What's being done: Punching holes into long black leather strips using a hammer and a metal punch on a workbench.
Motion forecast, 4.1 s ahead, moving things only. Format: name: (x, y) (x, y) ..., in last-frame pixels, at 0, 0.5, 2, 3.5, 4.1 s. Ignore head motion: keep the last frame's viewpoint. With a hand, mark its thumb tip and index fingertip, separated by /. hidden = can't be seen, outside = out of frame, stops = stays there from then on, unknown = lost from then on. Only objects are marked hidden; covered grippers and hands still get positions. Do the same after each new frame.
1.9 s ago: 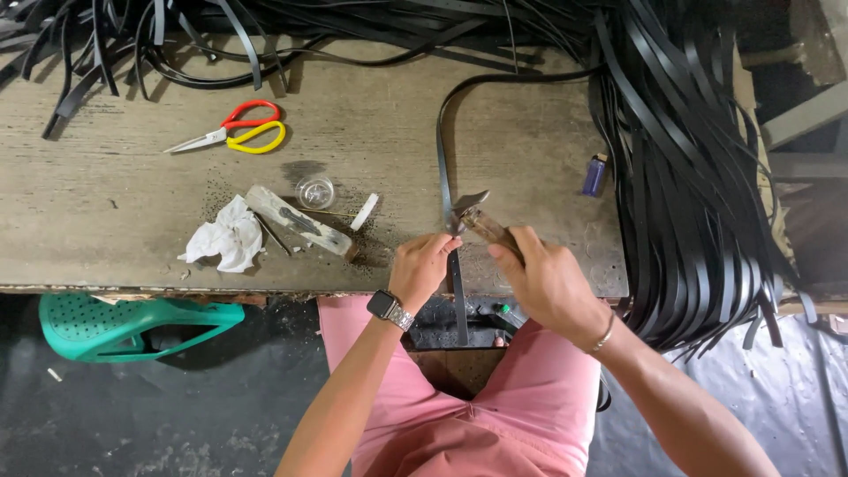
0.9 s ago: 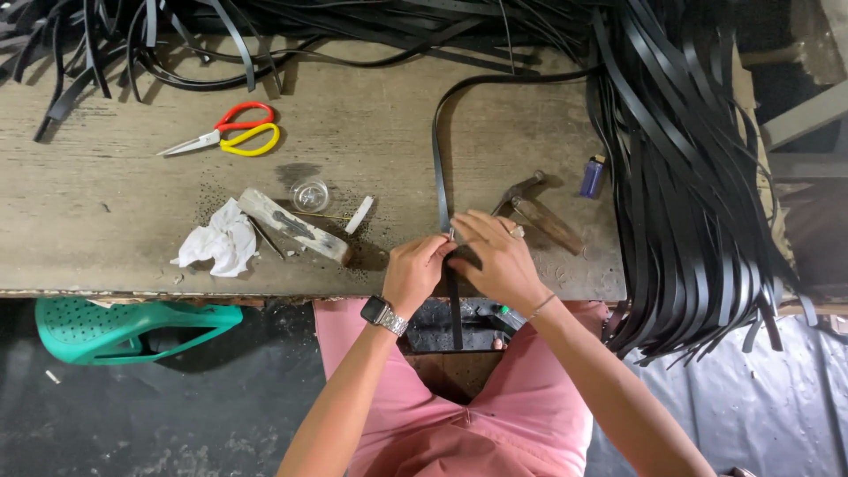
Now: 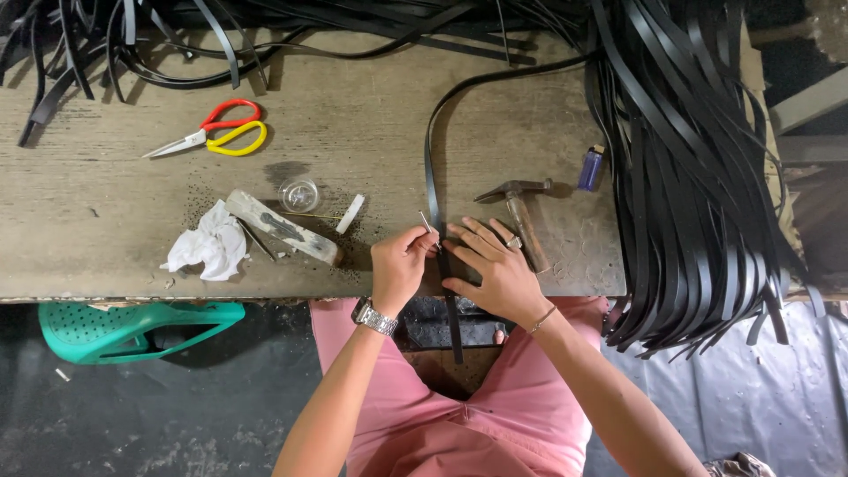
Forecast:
thin metal punch: (429, 229) (433, 235) (446, 242) (428, 228) (440, 235)
left hand: (434, 232)/(435, 235) (443, 242)/(440, 247) (447, 246)/(443, 251) (434, 230)/(436, 234) (441, 242)/(445, 242)
right hand: (438, 281)/(452, 249) (439, 282)/(449, 247) (506, 247)/(523, 248) (444, 278)/(450, 248) (484, 244)/(485, 223)

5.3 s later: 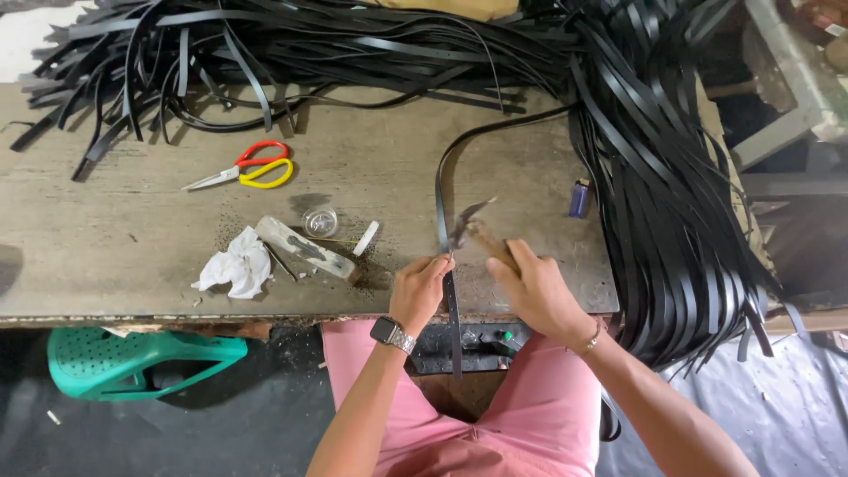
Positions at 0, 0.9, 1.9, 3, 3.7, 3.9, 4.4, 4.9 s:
wooden-handled hammer: (488, 241) (528, 233) (528, 233) (506, 236) (487, 248) (520, 230) stops
thin metal punch: (450, 257) (415, 243) (443, 254) (451, 262) (453, 262) (454, 262) (452, 264) (434, 251)
left hand: (449, 265)/(448, 265) (420, 246)/(426, 252) (448, 260)/(449, 264) (452, 268)/(452, 267) (451, 269)/(452, 269) (454, 269)/(454, 268) (454, 267)/(451, 271) (437, 254)/(439, 260)
right hand: (492, 268)/(506, 265) (450, 303)/(450, 271) (449, 305)/(455, 268) (506, 261)/(519, 270) (494, 275)/(508, 270) (524, 245)/(536, 227) (454, 286)/(452, 258) (451, 296)/(461, 273)

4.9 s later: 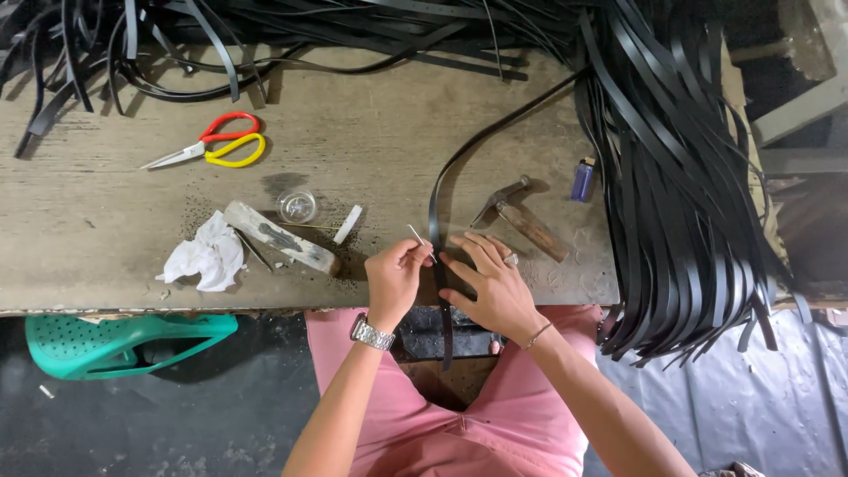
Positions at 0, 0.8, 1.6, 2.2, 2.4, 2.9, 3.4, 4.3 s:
wooden-handled hammer: (518, 219) (518, 219) (518, 219) (518, 219) (518, 219) (522, 220) (473, 247) (533, 225)
thin metal punch: (421, 241) (439, 252) stops
left hand: (424, 245)/(427, 251) (444, 257)/(441, 259) (440, 259)/(437, 262) (438, 259)/(438, 261) (440, 259)/(439, 260) stops
right hand: (440, 290)/(451, 266) (442, 290)/(447, 256) (439, 290)/(443, 255) (439, 291)/(442, 255) (442, 285)/(441, 257) (518, 238)/(536, 237) (482, 275)/(504, 279) (475, 264)/(474, 245)

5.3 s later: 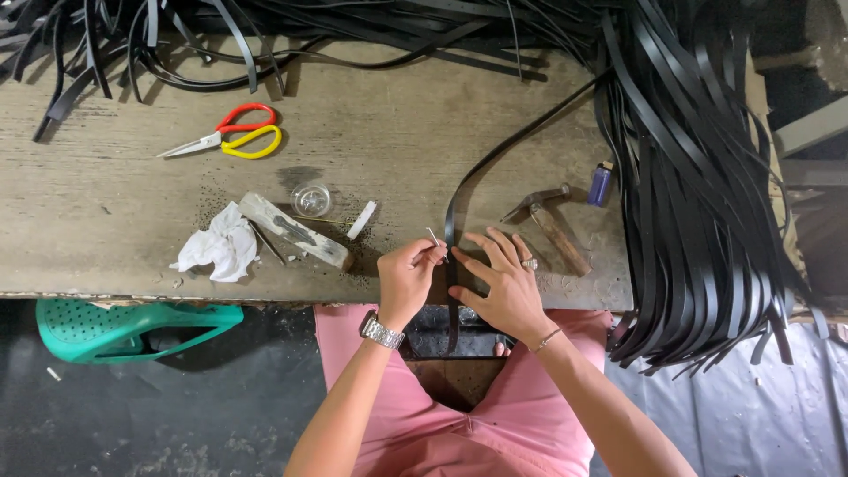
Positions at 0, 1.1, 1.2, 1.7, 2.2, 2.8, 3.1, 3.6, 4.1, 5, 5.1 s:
wooden-handled hammer: (550, 228) (550, 228) (550, 228) (550, 228) (550, 228) (550, 228) (550, 228) (549, 223) (487, 255) (538, 229) (541, 229)
thin metal punch: (436, 241) (440, 240) (439, 238) (439, 238) (440, 238) (440, 238) (448, 246) (449, 247) stops
left hand: (441, 246)/(442, 248) (444, 247)/(445, 250) (444, 246)/(445, 251) (444, 246)/(446, 251) (444, 246)/(447, 251) (446, 246)/(447, 251) (452, 251)/(452, 256) stops
right hand: (447, 290)/(452, 253) (449, 292)/(453, 256) (449, 292)/(453, 257) (449, 291)/(454, 257) (448, 290)/(457, 260) (448, 292)/(454, 257) (448, 292)/(455, 257) (548, 244)/(567, 231) (493, 281)/(512, 278) (538, 251)/(549, 226) (502, 254)/(502, 230)

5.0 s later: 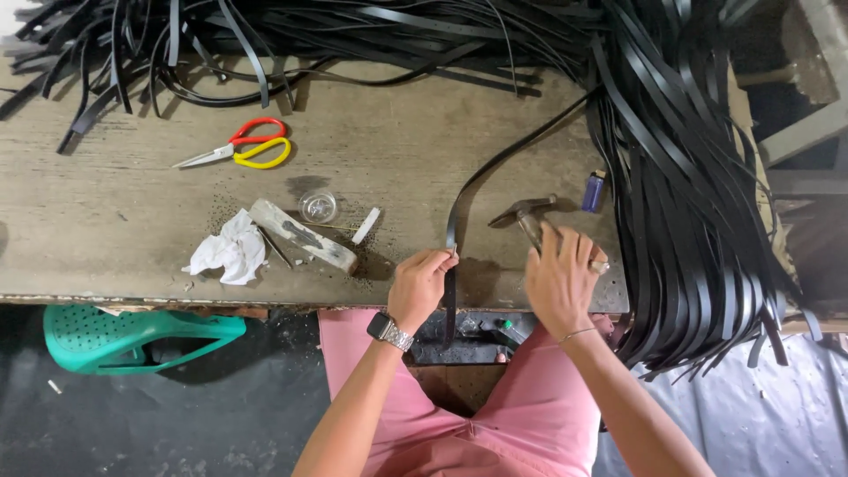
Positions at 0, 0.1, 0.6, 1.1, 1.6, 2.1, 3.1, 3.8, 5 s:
wooden-handled hammer: (534, 231) (536, 229) (536, 229) (536, 229) (536, 229) (536, 229) (537, 231) (504, 247) (539, 237)
thin metal punch: (453, 252) (454, 253) (426, 239) (441, 246) (441, 244) (444, 246) (452, 257) stops
long black leather strip: (469, 183) (470, 182) (482, 187) (482, 185) (477, 187) (479, 188) (487, 183) stops
left hand: (454, 259)/(453, 263) (452, 259)/(454, 263) (429, 241)/(434, 248) (446, 253)/(448, 256) (447, 252)/(448, 255) (449, 254)/(451, 257) (456, 263)/(455, 266) stops
right hand: (535, 255)/(545, 230) (501, 256)/(501, 233) (449, 285)/(457, 263) (451, 293)/(460, 254) (450, 298)/(454, 258) (451, 298)/(453, 256) (536, 253)/(552, 236) (511, 277)/(521, 288) (458, 281)/(460, 261)

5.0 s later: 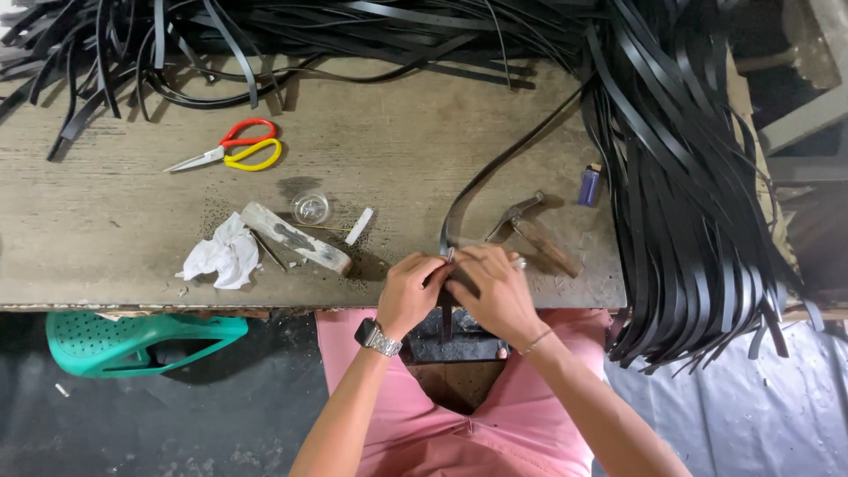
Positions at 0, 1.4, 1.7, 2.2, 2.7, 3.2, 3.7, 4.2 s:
thin metal punch: (450, 256) (423, 247) (425, 247) (428, 245) (429, 248) (430, 250) (430, 250) (443, 254)
left hand: (450, 266)/(450, 268) (430, 252)/(429, 253) (433, 251)/(433, 252) (433, 249)/(434, 250) (437, 253)/(438, 255) (438, 254)/(438, 257) (436, 254)/(438, 259) (444, 259)/(443, 260)
right hand: (452, 281)/(453, 260) (442, 300)/(449, 269) (443, 302)/(449, 268) (443, 302)/(449, 268) (443, 302)/(446, 267) (444, 301)/(445, 266) (445, 302)/(445, 266) (529, 253)/(545, 231)

